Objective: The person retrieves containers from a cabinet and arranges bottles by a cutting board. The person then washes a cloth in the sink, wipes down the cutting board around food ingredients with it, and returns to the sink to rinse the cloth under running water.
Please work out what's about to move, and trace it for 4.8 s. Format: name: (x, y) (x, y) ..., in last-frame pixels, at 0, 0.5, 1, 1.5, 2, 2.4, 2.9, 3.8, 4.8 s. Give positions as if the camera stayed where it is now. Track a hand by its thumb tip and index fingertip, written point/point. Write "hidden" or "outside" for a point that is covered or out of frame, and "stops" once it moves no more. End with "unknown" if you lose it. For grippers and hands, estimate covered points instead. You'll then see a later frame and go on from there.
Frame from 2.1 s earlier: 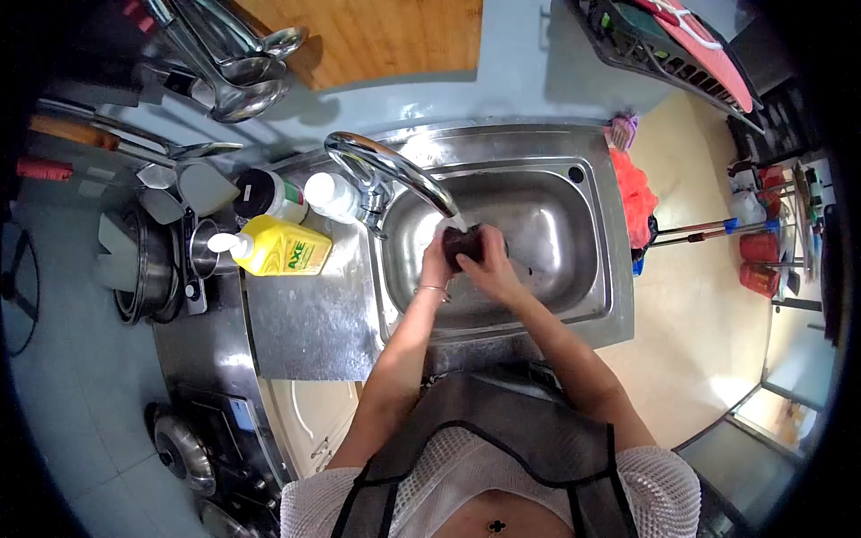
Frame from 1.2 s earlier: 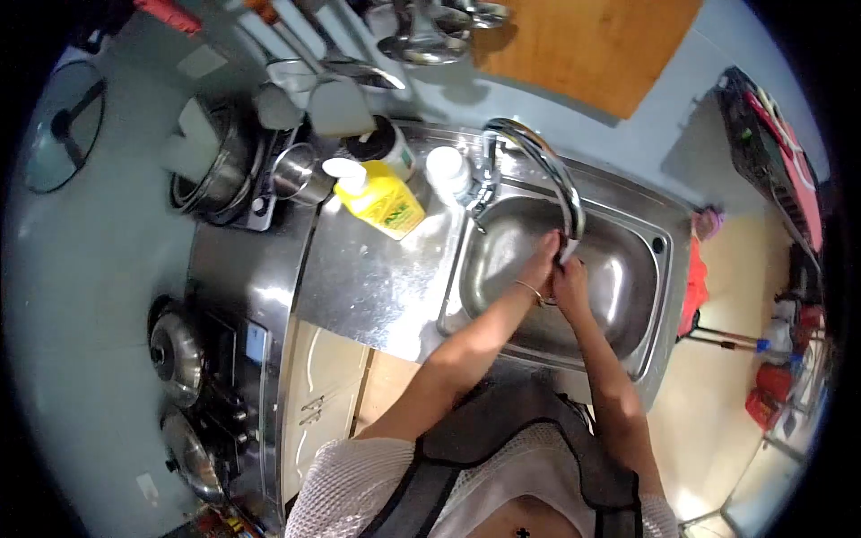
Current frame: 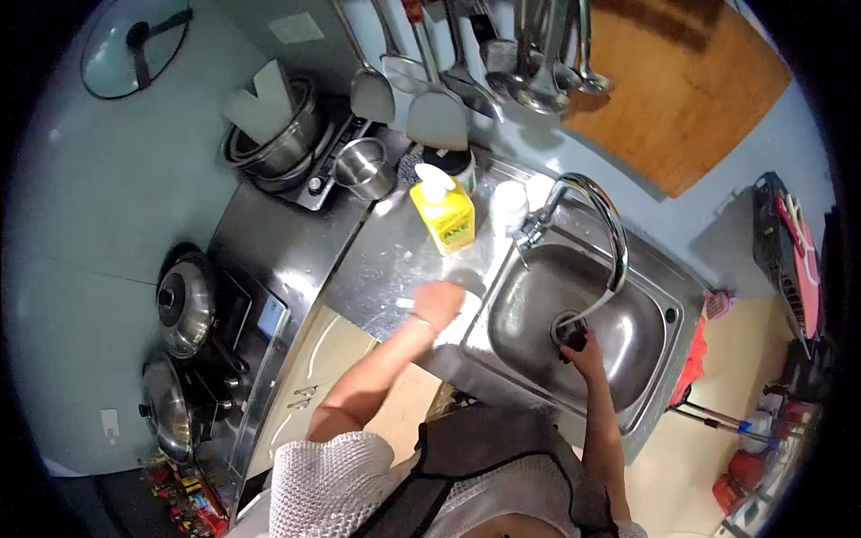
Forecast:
dark maroon cloth: (573, 339) (549, 318) (575, 319) (572, 332) (586, 325) (577, 321) (592, 360) hidden outside
left hand: (452, 299)/(450, 298) (342, 169)/(337, 171) (418, 275)/(420, 284) (579, 316)/(579, 324) (601, 286)/(604, 300) (601, 300)/(582, 305) (540, 253)/(525, 254) (598, 345)/(584, 344) outside
right hand: (567, 347)/(584, 329) (568, 320)/(578, 304) (579, 305)/(591, 299) (590, 335)/(578, 336) (606, 321)/(589, 310) (573, 327)/(571, 318) (586, 372)/(582, 362) (586, 359)/(582, 346) outside

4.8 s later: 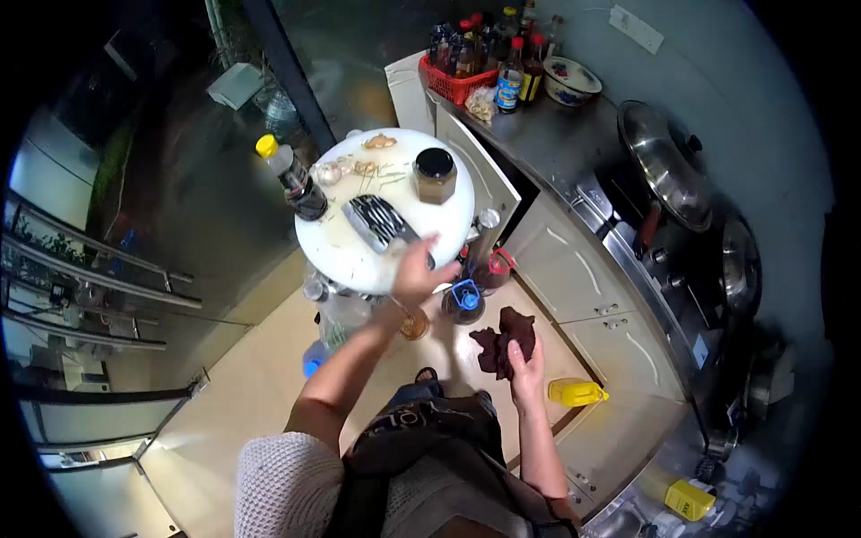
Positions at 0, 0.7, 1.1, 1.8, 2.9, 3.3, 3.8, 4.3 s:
dark maroon cloth: (506, 342) (441, 172) (442, 117) (411, 126) (415, 216) (394, 174) (377, 168) (366, 158)
glass jar with black lid: (435, 175) (432, 163) (429, 159) (369, 118) (427, 135) (427, 144) stops
piece of ginger: (379, 141) (379, 141) (379, 141) (379, 141) (379, 141) (379, 141) (379, 141) (356, 117)
left hand: (460, 272)/(441, 245) (444, 181)/(418, 151) (444, 179)/(433, 144) (380, 132)/(348, 98) (436, 142)/(422, 111) (365, 169)/(360, 160) (352, 168)/(348, 161) (358, 131)/(353, 129)
right hand: (514, 342)/(517, 328) (440, 182)/(439, 163) (441, 118)/(442, 112) (413, 136)/(416, 133) (421, 211)/(419, 203) (403, 183)/(402, 169) (386, 173)/(379, 164) (378, 165)/(375, 153)

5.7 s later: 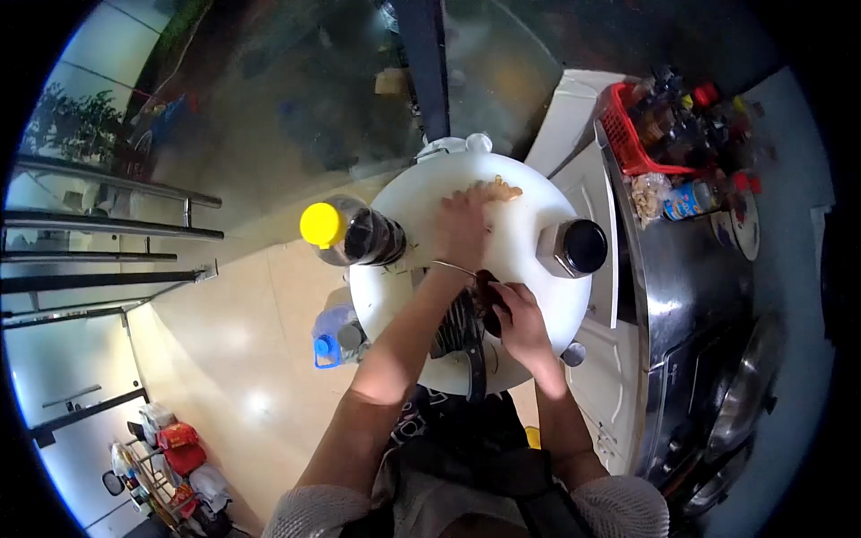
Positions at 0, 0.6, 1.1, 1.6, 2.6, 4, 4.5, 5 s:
dark maroon cloth: (488, 300) (418, 189) (393, 261) (509, 318) (364, 270) outside outside outside
cleaver with striped black blade: (461, 332) (461, 332) (461, 332) (461, 332) (461, 332) (461, 439) outside outside
dark sauce bottle with yellow cap: (355, 233) (343, 218) (341, 189) (699, 336) (708, 268) hidden hidden hidden
left hand: (478, 220)/(472, 186) (376, 231)/(326, 209) (383, 215)/(336, 175) (625, 398)/(681, 345) (388, 321)/(378, 302) (438, 503)/(449, 486) outside outside
right hand: (500, 308)/(494, 283) (417, 175)/(414, 155) (406, 292)/(395, 253) (678, 340)/(720, 320) (406, 252)/(389, 233) (528, 532)/(534, 520) outside outside

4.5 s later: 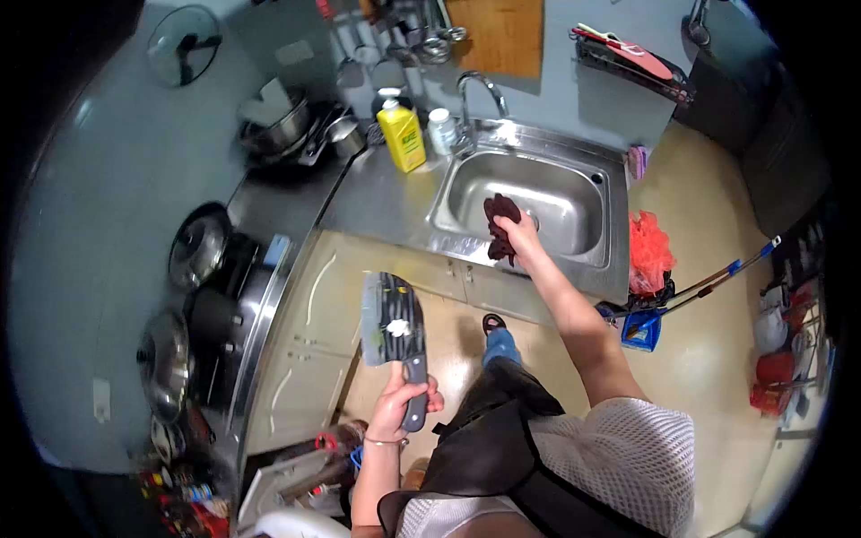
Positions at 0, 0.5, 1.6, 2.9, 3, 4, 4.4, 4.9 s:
dark maroon cloth: (502, 226) (502, 179) (518, 165) (511, 174) (520, 180) (515, 213) stops
cleaver with striped black blade: (397, 335) (480, 211) (500, 189) (497, 179) (497, 180) (510, 147) (509, 72) outside
left hand: (421, 384)/(417, 357) (495, 210)/(490, 213) (514, 194)/(507, 194) (495, 182)/(489, 180) (494, 182)/(487, 181) (469, 158)/(463, 161) (482, 152)/(477, 155) (380, 234)/(381, 233)
right hand: (493, 217)/(492, 205) (502, 180)/(503, 175) (509, 166)/(510, 157) (512, 172)/(514, 159) (520, 173)/(522, 163) (519, 152)/(520, 148) (526, 77)/(532, 79) outside/(395, 0)

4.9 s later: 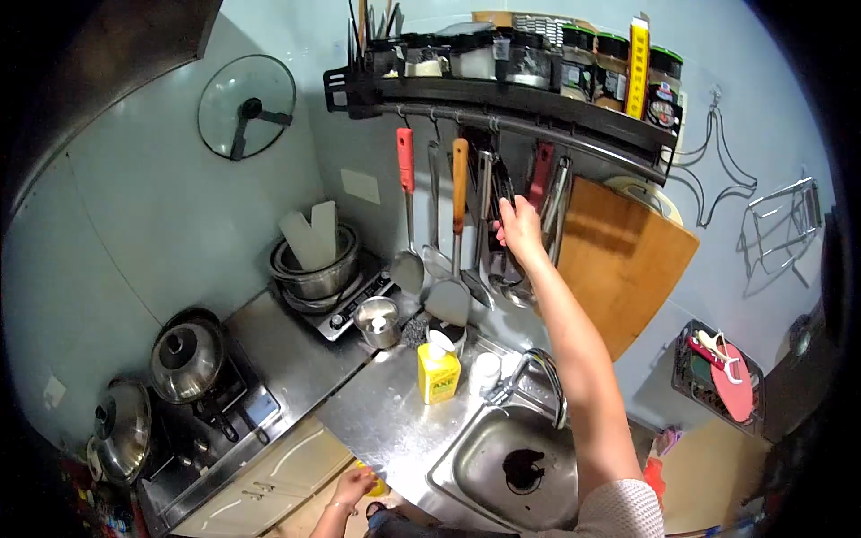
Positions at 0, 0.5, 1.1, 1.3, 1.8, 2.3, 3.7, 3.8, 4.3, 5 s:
dark maroon cloth: (523, 468) (523, 468) (523, 468) (523, 458) (522, 442) (542, 441) (563, 456) (564, 452) outside outside
left hand: (374, 476)/(376, 470) (350, 484)/(351, 478) (397, 486)/(396, 498) (445, 479)/(443, 476) (497, 435)/(501, 421) (532, 450)/(536, 441) (574, 448)/(570, 449) (577, 445)/(570, 448) (529, 452)/(519, 463) outside
right hand: (502, 199)/(502, 209) (495, 185)/(500, 201) (565, 448)/(563, 445) (517, 465)/(528, 461) (535, 447)/(540, 441) (557, 438)/(558, 434) (554, 453)/(547, 454) (549, 453)/(546, 457) (517, 484)/(523, 473) outside

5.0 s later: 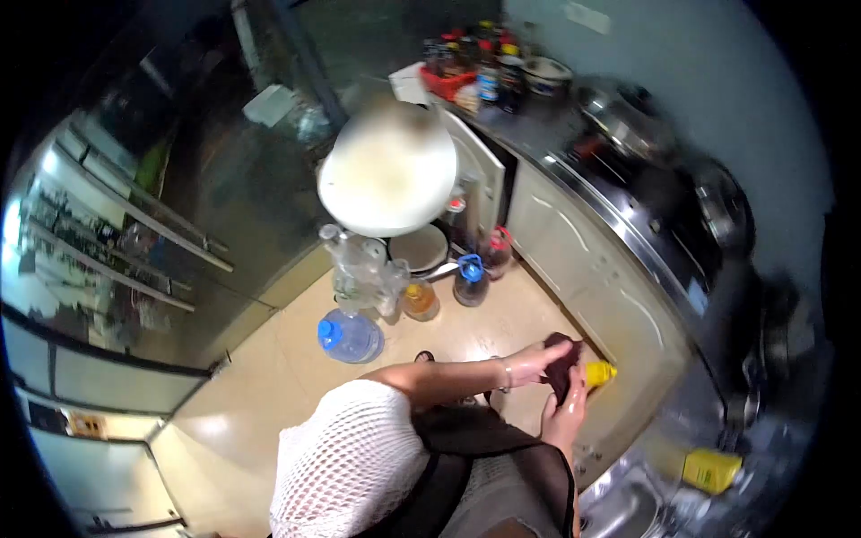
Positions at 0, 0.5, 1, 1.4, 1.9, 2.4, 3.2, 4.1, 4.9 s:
dark maroon cloth: (561, 363) (321, 231) (331, 151) (340, 167) (339, 167) (373, 192) (391, 158) (439, 150) (439, 159)
left hand: (565, 348)/(572, 356) (322, 226)/(322, 214) (328, 161)/(327, 145) (336, 178)/(337, 167) (340, 181)/(335, 164) (375, 206)/(367, 193) (363, 193)/(363, 190) (367, 144)/(360, 146) (361, 196)/(362, 187)
right hand: (551, 400)/(569, 372) (387, 273)/(389, 255) (434, 151)/(437, 141) (429, 149)/(432, 138) (429, 149)/(432, 140) (430, 149)/(434, 141) (391, 159)/(386, 149) (435, 147)/(437, 134) (440, 152)/(434, 137)

